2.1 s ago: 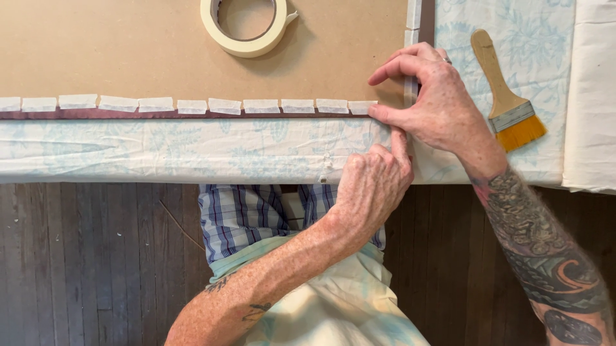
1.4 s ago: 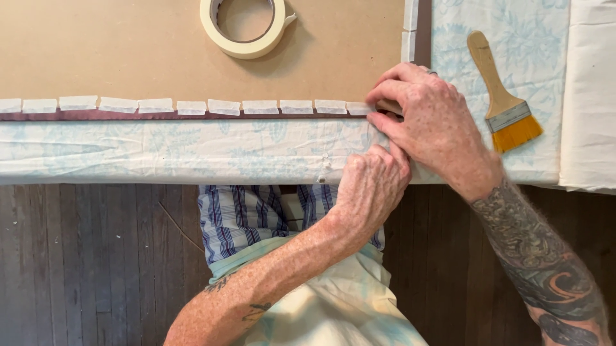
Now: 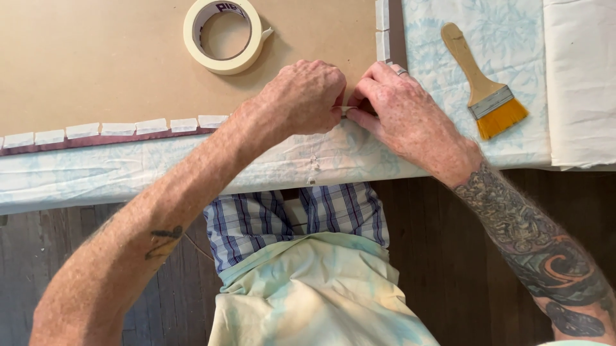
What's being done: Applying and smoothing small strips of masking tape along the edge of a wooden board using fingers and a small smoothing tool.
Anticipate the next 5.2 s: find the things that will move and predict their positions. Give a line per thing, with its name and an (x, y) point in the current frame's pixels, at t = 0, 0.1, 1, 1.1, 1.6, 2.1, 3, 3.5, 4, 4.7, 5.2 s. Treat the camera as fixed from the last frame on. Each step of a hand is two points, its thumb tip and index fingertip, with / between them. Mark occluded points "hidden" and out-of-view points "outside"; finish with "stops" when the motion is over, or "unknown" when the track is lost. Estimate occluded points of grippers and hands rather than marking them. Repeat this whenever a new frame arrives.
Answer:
right hand: (350, 114)/(359, 110) (351, 115)/(358, 108) (350, 115)/(363, 105) (350, 116)/(361, 107) (345, 111)/(359, 110) (343, 109)/(363, 112) (339, 112)/(368, 108) (348, 111)/(365, 97) (348, 121)/(370, 107) (342, 122)/(335, 107) (370, 111)/(354, 94)

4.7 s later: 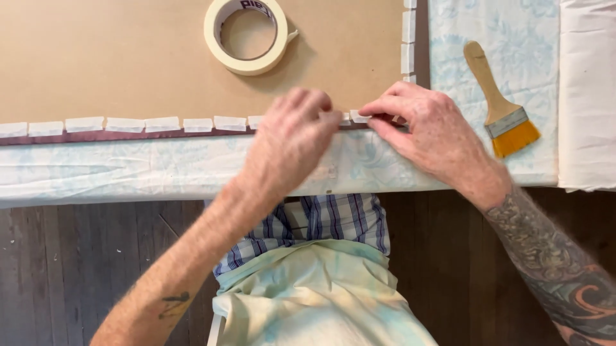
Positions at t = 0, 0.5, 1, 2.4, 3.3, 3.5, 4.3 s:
masking tape roll: (245, 34) (245, 34) (245, 34) (252, 40) (239, 17) (236, 12) (246, 31)
small masking tape strip: hidden hidden hidden (310, 54) (300, 33) hidden hidden
left hand: (338, 129)/(333, 115) (352, 148)/(345, 106) (368, 168)/(352, 109) (290, 61)/(304, 49) (301, 15)/(309, 19) (297, 17)/(293, 16) (398, 114)/(396, 121)
right hand: (370, 125)/(364, 110) (400, 117)/(385, 98) (394, 131)/(380, 109) (324, 59)/(310, 24) (304, 37)/(310, 30) (309, 112)/(315, 99) (425, 141)/(485, 93)

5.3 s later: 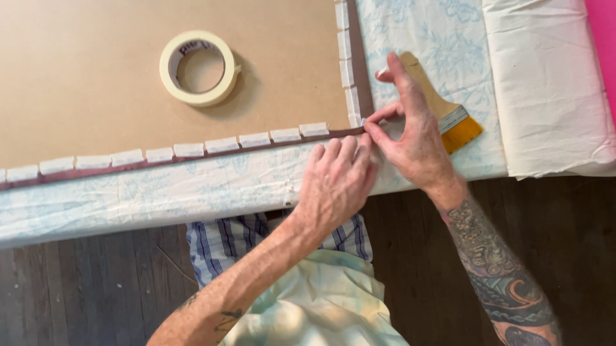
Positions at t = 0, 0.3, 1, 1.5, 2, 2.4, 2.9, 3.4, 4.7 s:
small masking tape strip: (382, 72) (384, 67) (359, 127) (340, 126) (336, 131) stops
left hand: (372, 159)/(362, 137) (375, 166)/(365, 132) (372, 170)/(365, 130) (360, 175)/(365, 131) (356, 177)/(369, 134) (356, 178)/(368, 134) (356, 175)/(365, 144) (358, 175)/(364, 156) (359, 179)/(367, 135)
right hand: (366, 126)/(394, 59) (365, 125)/(390, 51) (358, 123)/(350, 114) (341, 130)/(341, 109) (334, 134)/(345, 114) (333, 135)/(346, 118) (333, 134)/(344, 122) (331, 135)/(338, 120) (351, 126)/(345, 107)

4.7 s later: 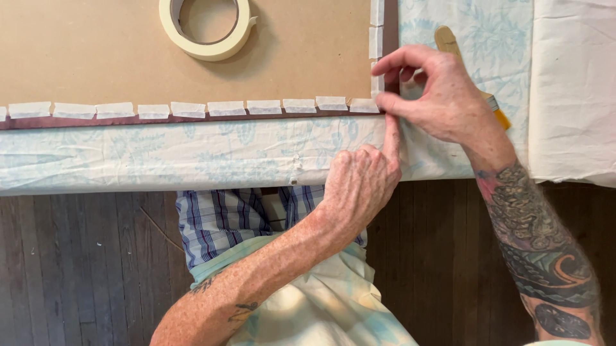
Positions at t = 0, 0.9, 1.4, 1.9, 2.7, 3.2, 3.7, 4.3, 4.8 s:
left hand: (373, 160)/(390, 113) (376, 158)/(383, 131) (380, 155)/(386, 134) (357, 109)/(356, 110) (353, 113)/(356, 118) (359, 105)/(350, 106) (355, 100)/(337, 107) (351, 105)/(348, 100) (353, 113)/(349, 98)
right hand: (378, 101)/(374, 78) (370, 116)/(370, 101) (368, 115)/(368, 106) (369, 116)/(376, 108) (371, 119)/(382, 112) (369, 114)/(372, 103) (364, 107)/(381, 112) (366, 105)/(387, 120) (356, 118)/(377, 106)

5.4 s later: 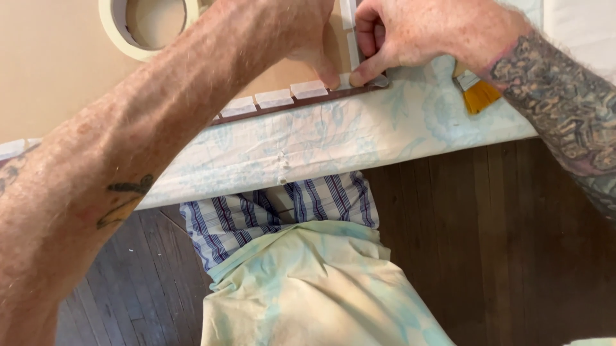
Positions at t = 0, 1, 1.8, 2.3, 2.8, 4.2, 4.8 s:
masking tape roll: (150, 17) (150, 17) (150, 17) (150, 17) (150, 17) (123, 24) (103, 19)
small masking tape strip: (346, 81) (350, 67) stops
small masking tape strip: hidden hidden hidden hidden hidden (232, 33) (173, 7)
left hand: (331, 95)/(311, 55) (361, 121)/(353, 75) (375, 114)/(357, 56) (321, 134)/(304, 95) (349, 128)/(318, 69) (211, 30)/(217, 23) outside
right hand: (352, 87)/(370, 60) (376, 52)/(368, 45) (418, 53)/(406, 40) (348, 116)/(347, 57) (348, 96)/(340, 57) (210, 50)/(213, 16) (171, 16)/(170, 6)

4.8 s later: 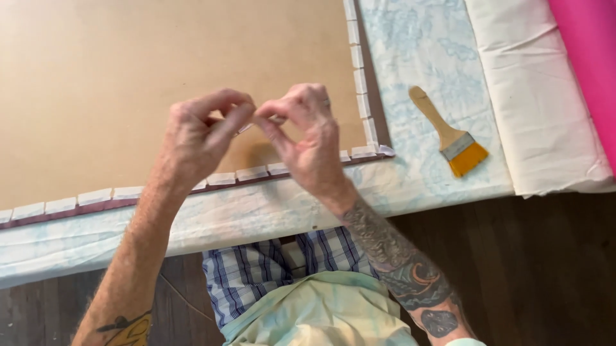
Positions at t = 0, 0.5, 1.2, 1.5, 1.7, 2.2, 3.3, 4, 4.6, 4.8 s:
masking tape roll: (219, 123) (221, 101) (229, 102) stops
small masking tape strip: (256, 115) (426, 133) (389, 142) (389, 146) (388, 148) (388, 149) (390, 145) (376, 151) stops
left hand: (252, 110)/(257, 107) (258, 110)/(251, 70) (381, 143)/(391, 137) (380, 144)/(392, 131) (378, 147)/(395, 133) (372, 148)/(395, 132) (381, 164)/(392, 139) (380, 163)/(380, 154) stops
right hand: (256, 121)/(259, 116) (400, 178)/(427, 121) (389, 154)/(411, 118) (389, 153)/(409, 118) (391, 156)/(413, 118) (390, 157)/(405, 116) (392, 154)/(400, 122) stops

